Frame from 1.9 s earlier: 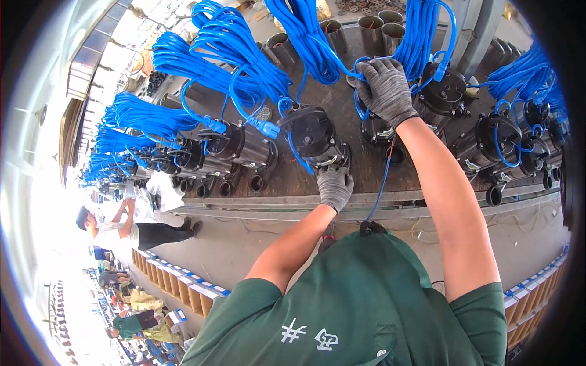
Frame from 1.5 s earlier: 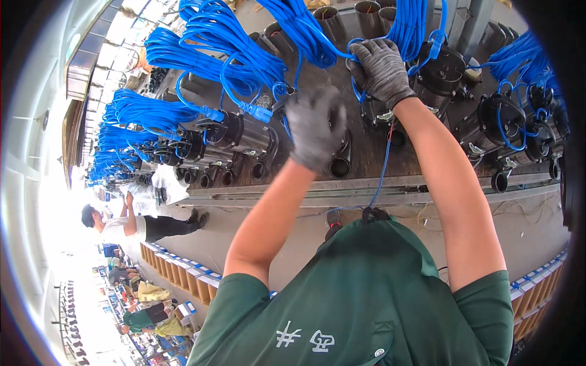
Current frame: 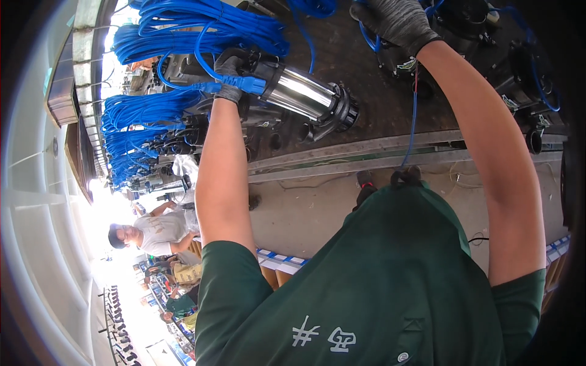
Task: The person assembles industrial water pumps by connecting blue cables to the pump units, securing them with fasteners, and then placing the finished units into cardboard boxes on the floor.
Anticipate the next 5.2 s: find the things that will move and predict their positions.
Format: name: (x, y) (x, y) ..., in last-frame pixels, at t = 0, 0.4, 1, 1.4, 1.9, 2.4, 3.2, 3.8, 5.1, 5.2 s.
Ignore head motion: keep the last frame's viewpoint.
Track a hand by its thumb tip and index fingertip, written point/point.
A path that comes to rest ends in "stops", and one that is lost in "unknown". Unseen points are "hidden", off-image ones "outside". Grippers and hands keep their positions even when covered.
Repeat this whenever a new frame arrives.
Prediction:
steel and black water pump: (293, 93) (297, 101) (326, 102) (326, 83) (324, 81) (324, 81) (263, 150) (260, 151) (310, 94) (306, 98)
test connector with red and blue lead: hidden hidden hidden (414, 78) (417, 73) (419, 72) (428, 71) hidden (391, 93) (390, 92)
left hand: (240, 61)/(248, 54) (244, 76)/(249, 73) (310, 39)/(303, 37) (283, 35)/(286, 31) (281, 30)/(286, 29) (297, 23)/(304, 21) (308, 106)/(308, 87) (298, 70)/(283, 57) (332, 109)/(315, 89) (327, 114)/(313, 99)

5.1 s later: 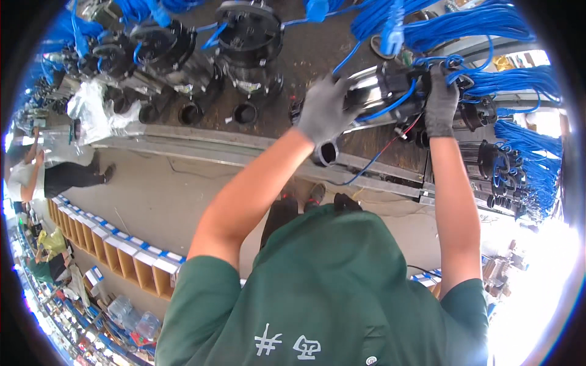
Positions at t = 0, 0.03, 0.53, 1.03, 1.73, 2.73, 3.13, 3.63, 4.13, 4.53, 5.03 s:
steel and black water pump: (377, 95) (376, 96) (361, 110) (311, 76) (306, 70) (392, 84) stops
steel and black water pump: (420, 103) (420, 103) (420, 103) (420, 103) (420, 103) (415, 96) (389, 76) (384, 72) (376, 70) (423, 108) (444, 166)
test connector with red and blue lead: (407, 130) (408, 129) (415, 146) (439, 162) (445, 165) (490, 154) (485, 149) (504, 166) (507, 168) (503, 164) (498, 161)
coiled blue cable with plug: (462, 29) (463, 28) (498, 32) (489, 27) stops
coiled blue cable with plug: (508, 81) (508, 81) (508, 81) (508, 81) (508, 81) (507, 80) (498, 80) (518, 102) (534, 109) (536, 111) (514, 108)
left hand: (356, 113)/(351, 86) (348, 115)/(345, 94) (300, 158)/(311, 139) (315, 121)/(314, 112) (319, 135)/(316, 121) (452, 73)/(441, 67) (410, 26)/(417, 27) (410, 24)/(414, 25) (405, 16)/(407, 19) (444, 104)/(448, 88) (464, 163)/(468, 153)
right hand: (433, 67)/(428, 64) (432, 69)/(427, 68) (421, 104)/(414, 92) (452, 118)/(443, 117) (463, 120)/(460, 105) (499, 127)/(495, 121) (494, 123)/(497, 110) (518, 142)/(508, 127) (520, 145)/(511, 131) (518, 142)/(509, 130) (517, 137)/(508, 128)

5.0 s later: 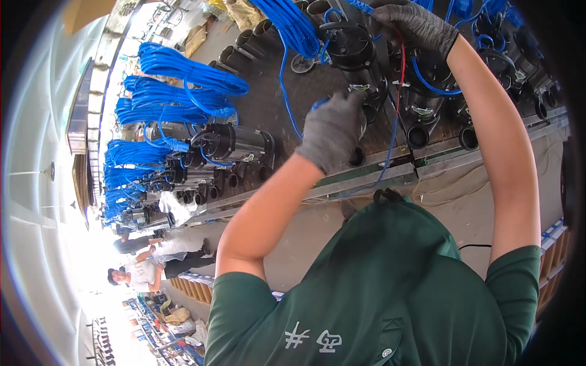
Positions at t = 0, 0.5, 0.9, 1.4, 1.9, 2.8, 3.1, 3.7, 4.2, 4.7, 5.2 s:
steel and black water pump: (346, 137) (300, 116) (293, 122) (291, 125) (254, 149) (271, 130) (272, 128) (279, 131) stops
test connector with red and blue lead: (403, 64) (399, 70) (405, 66) (402, 64) (405, 63) (401, 64) (411, 64) (411, 62) (412, 65) (488, 73) (489, 67)
coiled blue cable with plug: (288, 23) (287, 36) (296, 42) (286, 37) (275, 4) outside outside outside outside outside outside
left hand: (358, 116)/(357, 100) (279, 69)/(286, 59) (262, 75)/(271, 67) (280, 69)/(280, 55) (272, 108)/(257, 98) (317, 166)/(316, 161) (318, 164)/(315, 161) (324, 144)/(324, 135) (376, 40)/(366, 12) (385, 39)/(383, 17) outside
right hand: (369, 12)/(366, 17) (363, 10)/(362, 15) (381, 11)/(380, 20) (379, 9)/(374, 14) (388, 11)/(382, 16) (377, 17)/(374, 14) (379, 16)/(377, 13) (389, 16)/(376, 6) (385, 23)/(374, 13) (468, 23)/(454, 14) (483, 19)/(474, 11)

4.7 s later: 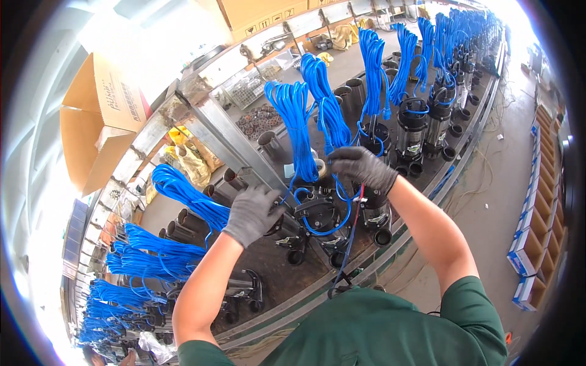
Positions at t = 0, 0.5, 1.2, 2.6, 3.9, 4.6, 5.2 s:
steel and black water pump: (286, 231) (286, 231) (286, 231) (286, 231) (274, 222) (272, 239) (273, 237)
test connector with red and blue lead: (361, 195) (368, 182) (367, 183) (366, 184) (363, 198) (362, 201) (363, 196)
coiled blue cable with plug: (295, 126) (281, 107) (290, 128) stops
coiled blue cable with plug: (325, 101) (325, 101) (327, 99) (326, 101) (335, 111) (338, 116) (336, 120)
left hand: (281, 211)/(277, 194) (321, 128)/(318, 119) (320, 177)/(320, 171) (344, 161)/(342, 153) (304, 254)/(301, 247) (316, 264)/(313, 260) (327, 253)/(326, 248)
right hand: (334, 168)/(327, 162) (353, 145)/(347, 141) (353, 160)/(344, 149) (358, 163)/(351, 152) (347, 162)/(359, 154) stops

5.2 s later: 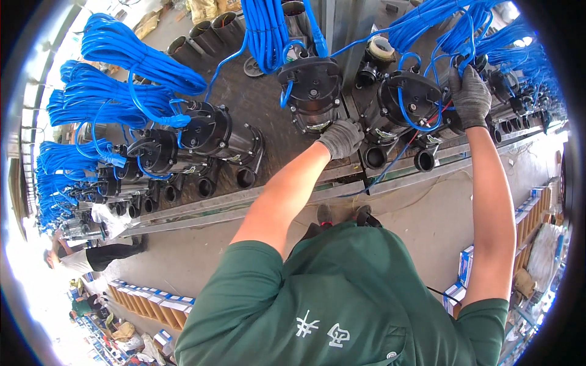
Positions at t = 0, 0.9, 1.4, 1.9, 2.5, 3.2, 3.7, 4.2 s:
steel and black water pump: (312, 93) (286, 101) (284, 94) (334, 153) (310, 109) (309, 108) (301, 120) (280, 137)
left hand: (359, 144)/(359, 137) (255, 44)/(265, 44) (254, 39)/(261, 39) (321, 151)/(337, 133) (318, 33)/(305, 27) (317, 31)/(302, 30) (327, 58)/(309, 54) (295, 63)/(273, 77)
right hand: (450, 70)/(463, 72) (447, 70)/(458, 62) (449, 70)/(459, 62) (449, 69)/(458, 61) (451, 67)/(461, 57) (453, 67)/(462, 57) (452, 71)/(461, 64) (462, 83)/(464, 71)

